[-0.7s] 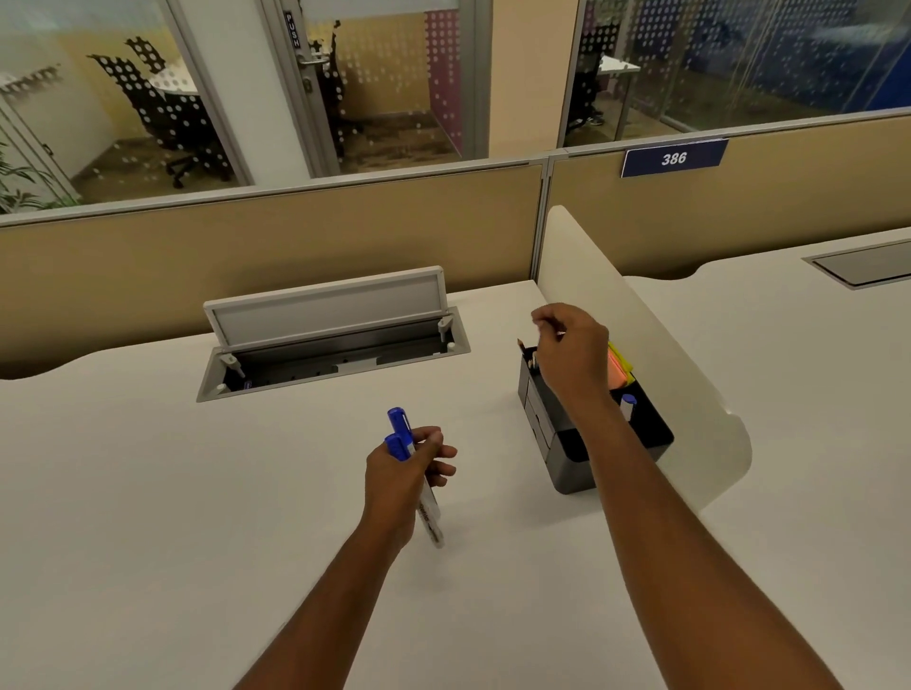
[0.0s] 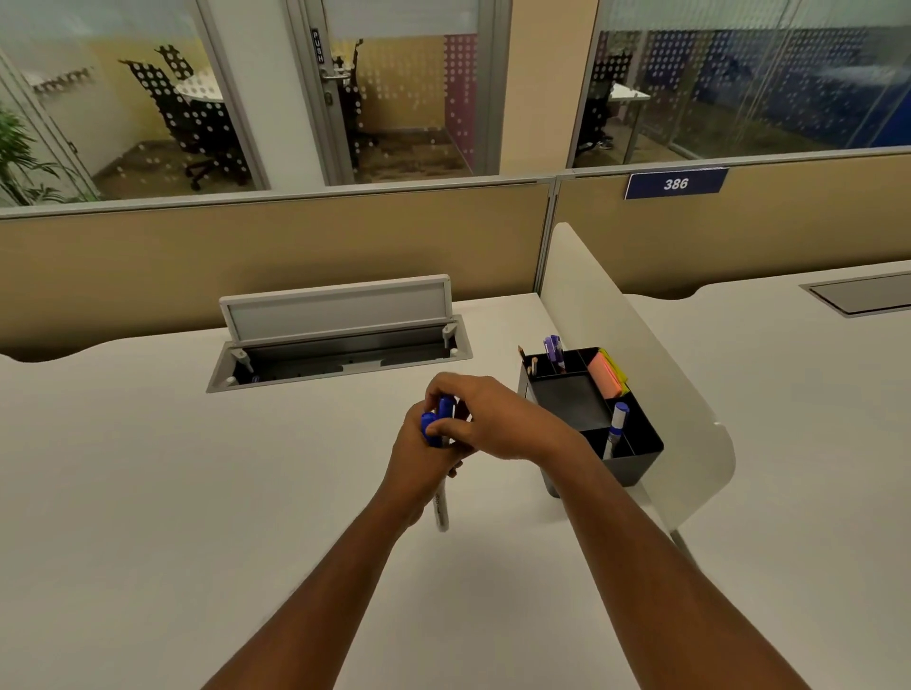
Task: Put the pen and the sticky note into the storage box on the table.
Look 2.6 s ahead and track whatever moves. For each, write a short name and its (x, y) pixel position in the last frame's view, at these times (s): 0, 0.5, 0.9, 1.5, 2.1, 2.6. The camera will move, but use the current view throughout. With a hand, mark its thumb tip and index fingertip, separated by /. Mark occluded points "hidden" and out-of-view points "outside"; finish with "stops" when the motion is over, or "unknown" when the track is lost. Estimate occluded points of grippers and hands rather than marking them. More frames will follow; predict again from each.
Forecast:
bunch of white markers with blue caps: (441, 464) (464, 447) (573, 390) (601, 429) (592, 438) (592, 438)
left hand: (466, 434)/(447, 408) (499, 447)/(459, 391) (501, 453)/(472, 412) (470, 440)/(463, 431) (448, 445)/(445, 450) (460, 472)/(411, 426)
right hand: (426, 424)/(423, 403) (461, 420)/(452, 406) (580, 360)/(576, 349) (602, 405)/(608, 390) (596, 421)/(594, 413) (588, 431)/(596, 401)

